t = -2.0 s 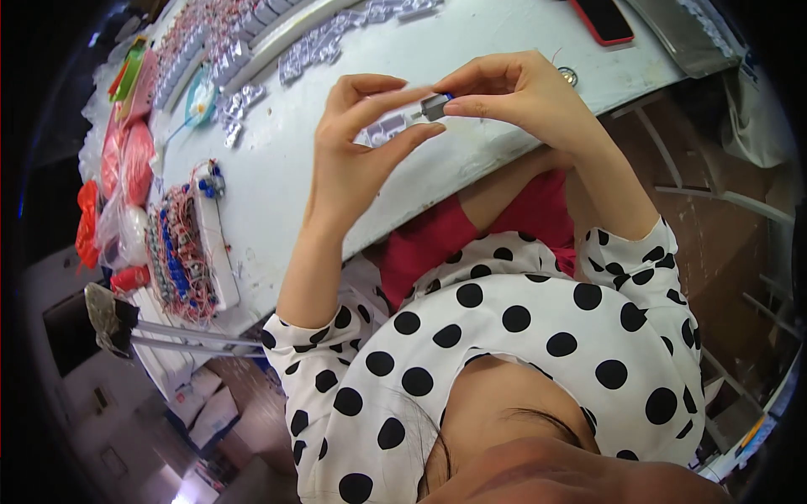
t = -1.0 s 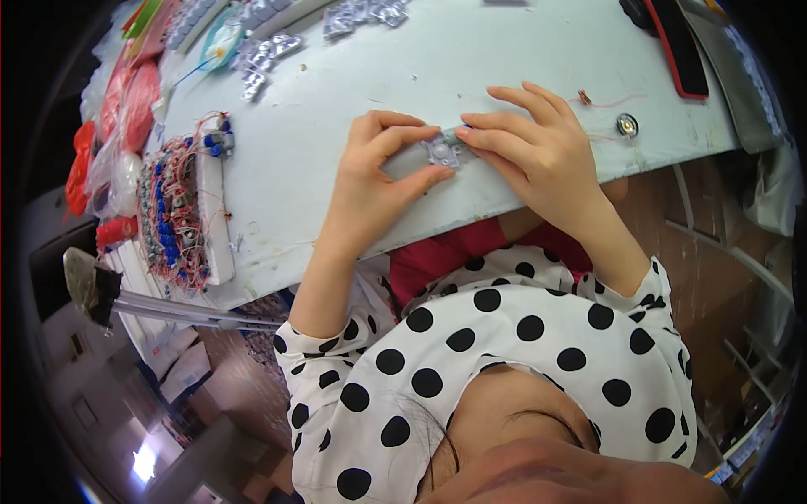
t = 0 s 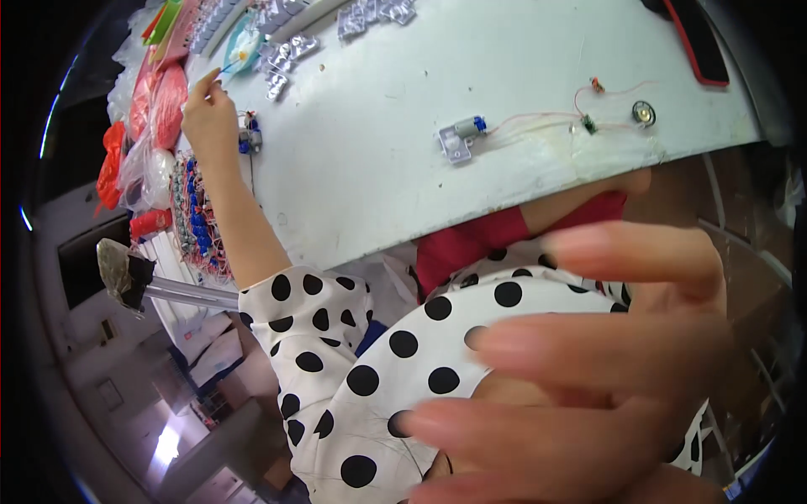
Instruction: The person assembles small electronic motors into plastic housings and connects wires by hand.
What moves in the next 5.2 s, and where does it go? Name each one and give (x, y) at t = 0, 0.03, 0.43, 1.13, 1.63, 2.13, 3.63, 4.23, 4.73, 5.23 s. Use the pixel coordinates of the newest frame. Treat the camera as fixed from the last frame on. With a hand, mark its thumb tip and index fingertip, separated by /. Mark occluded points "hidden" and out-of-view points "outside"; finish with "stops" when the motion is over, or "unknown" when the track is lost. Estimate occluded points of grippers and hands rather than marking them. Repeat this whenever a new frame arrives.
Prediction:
small motor with wires and speaker: (469, 127) (469, 127) (469, 127) (469, 127) (469, 127) hidden hidden hidden (477, 124) (454, 118)
lavender plastic housing base: (454, 145) (454, 145) (454, 145) (454, 145) (454, 145) (454, 145) (454, 145) (487, 113) (467, 141) (442, 129)
lavender plastic housing cover: hidden hidden hidden (379, 158) (417, 139) (419, 151) (430, 150) (428, 161) (437, 123) (428, 106)
left hand: (218, 90)/(222, 75) (213, 98)/(216, 83) (279, 96)/(260, 83) (342, 169)/(366, 147) (383, 156)/(369, 129) (407, 176)/(395, 147) (411, 176)/(415, 142) (421, 189)/(429, 165) (420, 140)/(420, 119) (428, 122)/(421, 99)
right hand: (469, 367)/(468, 309) (449, 356)/(447, 299) (540, 289)/(528, 253) (421, 149)/(394, 130) (464, 131)/(446, 111) (451, 140)/(443, 131) (469, 136)/(466, 130) (478, 160)/(476, 152) (463, 131)/(455, 109) (454, 116)/(453, 98)

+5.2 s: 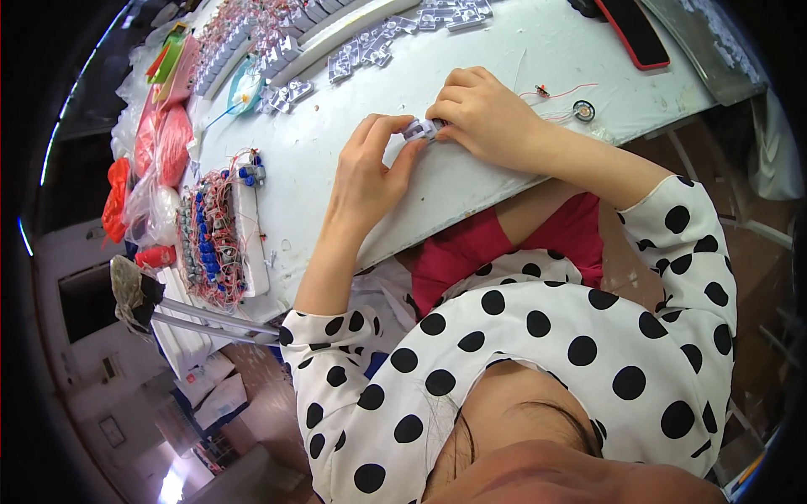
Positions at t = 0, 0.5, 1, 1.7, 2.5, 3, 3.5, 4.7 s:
small motor with wires and speaker: (431, 127) (405, 76) outside (322, 22) (301, 34) (299, 33) (280, 20) (268, 3)
lavender plastic housing base: (420, 135) (394, 82) outside hidden hidden hidden hidden (246, 4)
lavender plastic housing cover: (416, 127) (391, 72) outside hidden hidden hidden hidden (249, 0)
left hand: (416, 141)/(409, 121) (383, 98)/(367, 67) (276, 5)/outside outside (224, 14)/(217, 11) (226, 19)/(216, 14) (233, 24)/(222, 19) (238, 19)/(232, 12)
right hand: (440, 136)/(438, 119) (417, 85)/(405, 66) (355, 47)/(341, 8) (340, 32)/(330, 22) (318, 35)/(315, 29) (318, 35)/(318, 33) (321, 32)/(323, 29) (306, 18)/(292, 13)

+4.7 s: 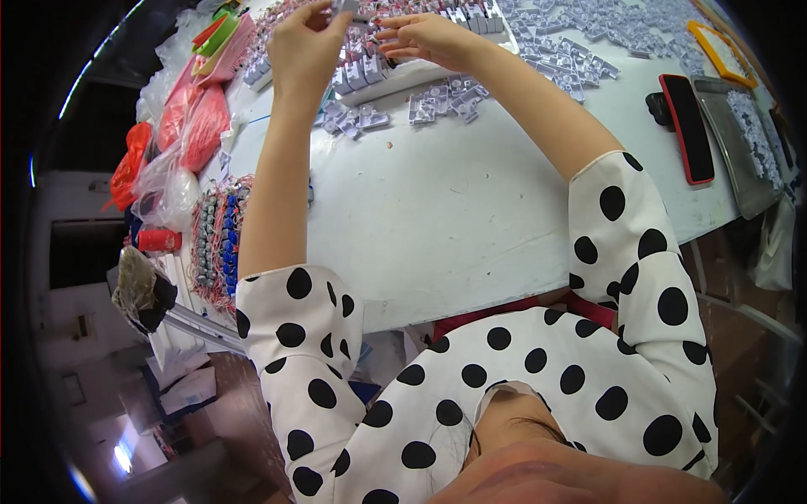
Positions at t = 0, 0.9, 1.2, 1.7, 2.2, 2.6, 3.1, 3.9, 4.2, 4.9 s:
small motor with wires and speaker: (359, 15) (368, 55) (402, 41) hidden hidden hidden hidden hidden hidden hidden
lavender plastic housing base: (344, 10) (365, 60) (400, 47) hidden hidden hidden hidden hidden hidden hidden
lavender plastic housing cover: (347, 6) (365, 56) (398, 43) hidden hidden hidden hidden hidden hidden hidden
lavender plastic housing base: hidden hidden hidden hidden hidden (548, 106) (556, 99) (552, 133) (542, 131) (528, 198)
left hand: (331, 23)/(322, 12) (395, 55)/(376, 48) (390, 58)/(369, 52) (382, 67)/(363, 63) (342, 56)/(327, 57) (327, 261)/(313, 241) (342, 284)/(332, 267) (349, 284)/(341, 266) (346, 287)/(339, 269) (265, 238)/(263, 227)
right hand: (386, 42)/(369, 31) (367, 36)/(366, 38) (364, 43)/(366, 39) (384, 34)/(385, 36) (454, 67)/(451, 66) (583, 156)/(569, 140) (560, 97)/(555, 85) (572, 131)/(568, 129) (557, 137)/(562, 110) (549, 202)/(527, 168)

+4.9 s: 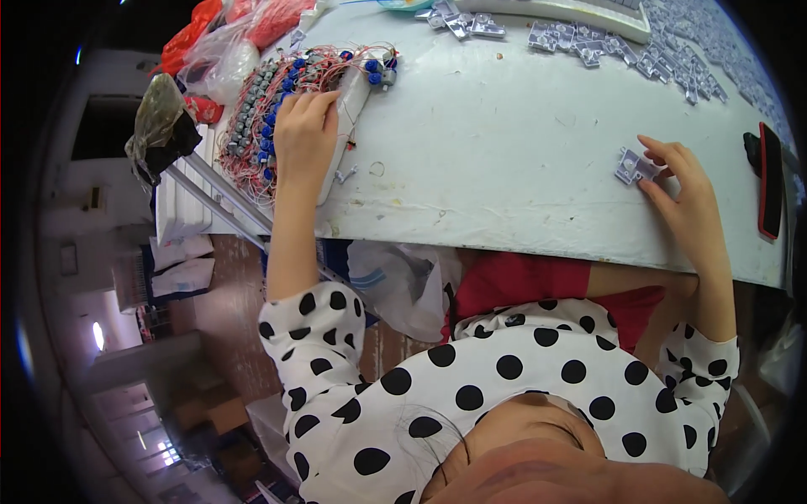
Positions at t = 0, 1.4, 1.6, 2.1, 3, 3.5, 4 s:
small motor with wires and speaker: hidden hidden hidden hidden (358, 81) (343, 109) (377, 138)
left hand: (330, 105)/(332, 92) (331, 68)/(334, 69) (326, 70)/(331, 70) (340, 65)/(339, 72) (333, 98)/(335, 90) (321, 131)/(322, 118) (392, 183)/(390, 171)
right hand: (649, 183)/(643, 139) (672, 224)/(669, 169) (672, 224)/(670, 171) (666, 222)/(662, 171) (661, 238)/(656, 187) (644, 229)/(635, 182) (558, 229)/(526, 191)

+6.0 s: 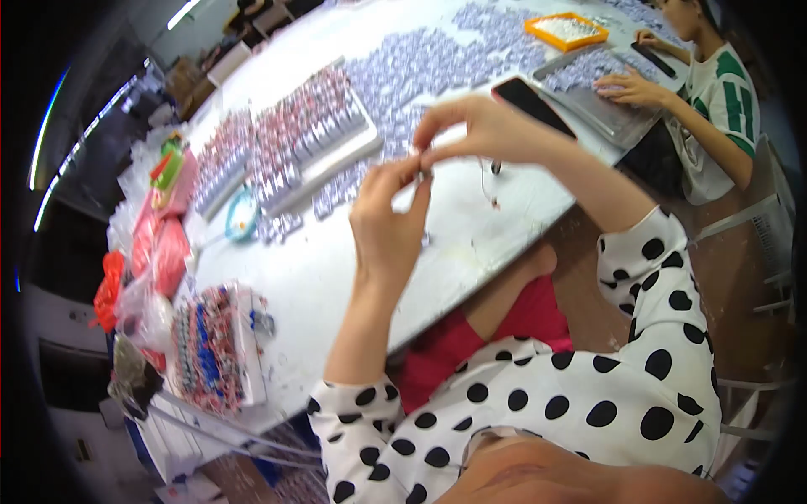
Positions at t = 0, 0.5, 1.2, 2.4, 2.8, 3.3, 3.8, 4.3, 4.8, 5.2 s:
lavender plastic housing base: (425, 239) (425, 239) (425, 239) (425, 239) (425, 239) (425, 239) (425, 239) (425, 239) (415, 281) (411, 290)
small motor with wires and speaker: (424, 170) (443, 208) (441, 199) (451, 198) (447, 196) (432, 212) (425, 214) (425, 219) (422, 254) (414, 275)
left hand: (420, 177)/(413, 158) (441, 220)/(437, 201) (440, 216)/(434, 193) (449, 215)/(448, 196) (442, 216)/(442, 193) (425, 229)/(427, 211) (417, 230)/(419, 213) (424, 237)/(413, 210) (418, 299)/(406, 271) (421, 307)/(405, 279)
right hand: (425, 163)/(418, 146) (450, 206)/(440, 198) (462, 199)/(456, 187) (463, 192)/(464, 186) (464, 185)/(462, 176) (448, 208)/(446, 202) (441, 197)/(441, 195) (434, 213)/(425, 210) (433, 260)/(427, 246) (431, 280)/(425, 271)

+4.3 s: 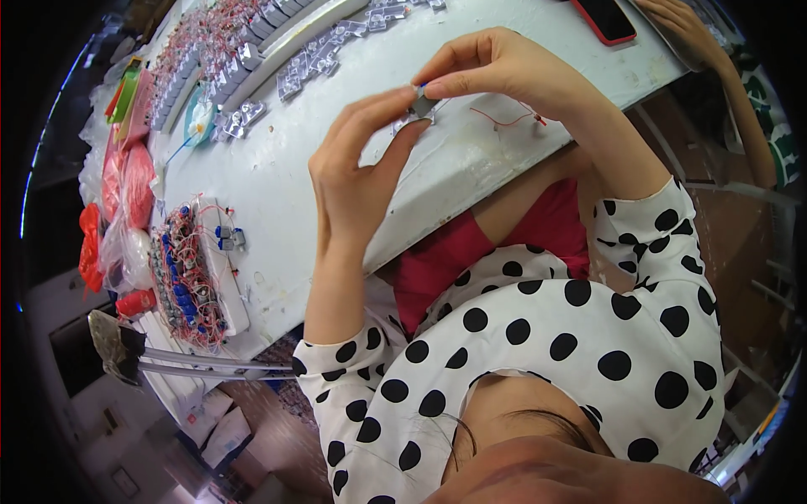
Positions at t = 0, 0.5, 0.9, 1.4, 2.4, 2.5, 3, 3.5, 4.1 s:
lavender plastic housing base: (410, 122) (406, 178) (400, 190) (407, 195) stops
small motor with wires and speaker: (421, 102) (416, 149) (405, 174) (422, 177) (413, 178) stops
lavender plastic housing cover: hidden hidden hidden (249, 114) (249, 114) (255, 112) (324, 197) (352, 198) (349, 203)
left hand: (420, 125)/(405, 89) (411, 201)/(396, 166) (415, 210)/(395, 176) (331, 159)/(316, 133) (258, 120)/(251, 103) (261, 120)/(260, 100) (330, 216)/(310, 205) (331, 228)/(335, 203) (336, 234)/(339, 196)
right hand: (435, 94)/(422, 90) (432, 155)/(423, 137) (428, 178)/(421, 167) (435, 188)/(436, 172) (436, 206)/(427, 179) (438, 207)/(428, 179) (436, 202)/(425, 175) (430, 202)/(424, 178) (430, 195)/(427, 179)

